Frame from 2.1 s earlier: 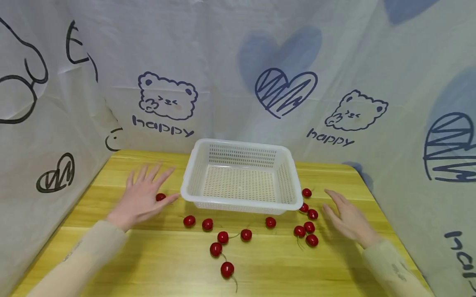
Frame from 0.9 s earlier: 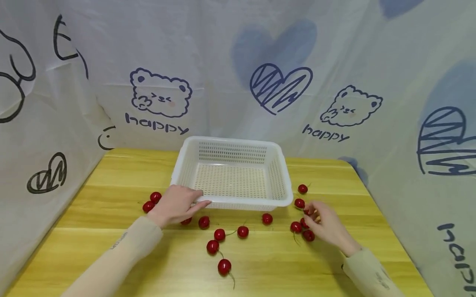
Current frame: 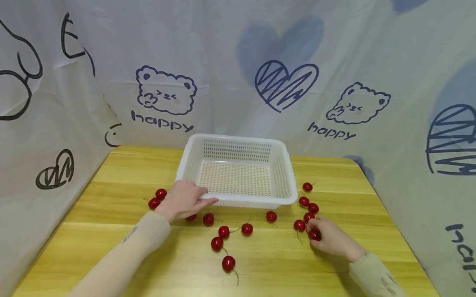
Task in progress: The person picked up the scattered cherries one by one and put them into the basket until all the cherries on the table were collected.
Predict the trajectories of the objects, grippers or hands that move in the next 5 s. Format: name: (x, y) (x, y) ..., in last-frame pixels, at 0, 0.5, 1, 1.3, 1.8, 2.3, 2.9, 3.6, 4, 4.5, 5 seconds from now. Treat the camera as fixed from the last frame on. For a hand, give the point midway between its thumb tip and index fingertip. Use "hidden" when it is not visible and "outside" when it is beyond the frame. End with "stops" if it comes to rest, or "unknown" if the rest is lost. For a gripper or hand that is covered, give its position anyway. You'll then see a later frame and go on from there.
red cherry: (315, 234) (312, 225) (296, 182) (282, 175) (271, 175) hidden hidden hidden hidden hidden hidden
right hand: (304, 232) (300, 220) (286, 180) (273, 174) (263, 173) (273, 173) (307, 183) (307, 199) (305, 203) stops

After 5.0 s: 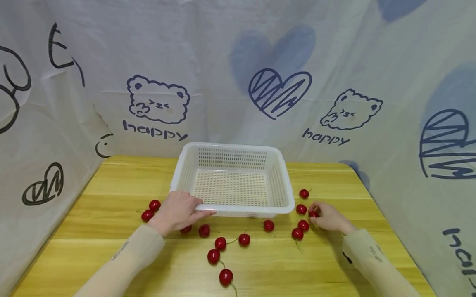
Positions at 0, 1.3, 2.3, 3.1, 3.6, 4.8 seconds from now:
red cherry: (314, 215) (298, 172) (251, 176) (242, 200) stops
right hand: (303, 212) (289, 170) (244, 175) (245, 177) (263, 177) (303, 217)

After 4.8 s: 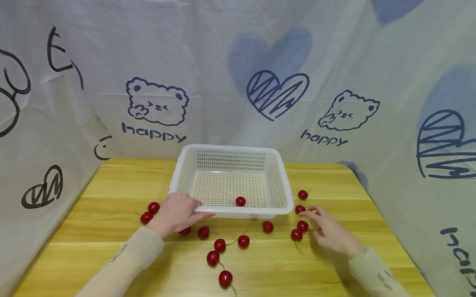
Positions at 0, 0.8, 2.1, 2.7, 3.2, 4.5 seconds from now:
red cherry: (303, 226) (303, 227) (315, 224) (312, 201) (294, 182) (259, 177)
right hand: (302, 217) (297, 228) (304, 223) (298, 200) (282, 182) (250, 176)

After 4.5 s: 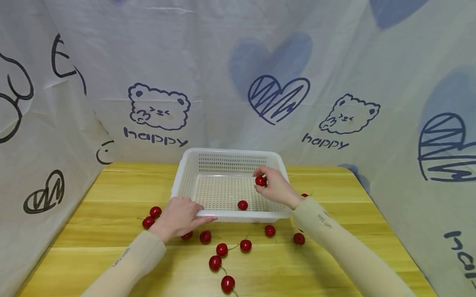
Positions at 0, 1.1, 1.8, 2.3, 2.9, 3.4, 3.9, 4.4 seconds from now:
left hand: (208, 215) (210, 215) (204, 195) (160, 199) (157, 216) (160, 224) (160, 229) (161, 230)
right hand: (252, 180) (255, 206) (265, 218) stops

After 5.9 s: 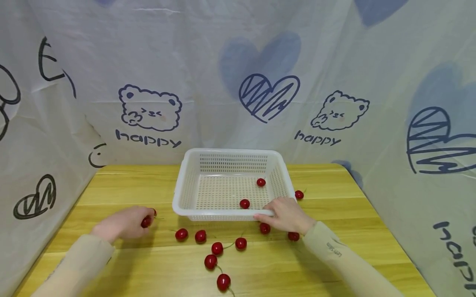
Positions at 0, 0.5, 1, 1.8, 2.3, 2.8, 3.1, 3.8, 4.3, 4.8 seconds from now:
red cherry: (147, 221) (154, 195) (181, 182) (206, 187) (212, 191) (244, 205) stops
left hand: (150, 223) (160, 200) (187, 185) (210, 189) (215, 193) (219, 190) (215, 188) (187, 175) (163, 174) (157, 187)

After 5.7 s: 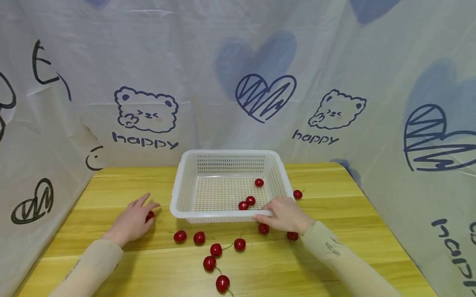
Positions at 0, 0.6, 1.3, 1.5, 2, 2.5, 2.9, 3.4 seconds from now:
red cherry: (149, 216) (149, 217) (146, 219) (145, 219) (141, 216) (141, 205) (151, 191) (171, 183)
left hand: (160, 208) (159, 213) (153, 216) (152, 216) (150, 214) (150, 203) (160, 191) (179, 182)

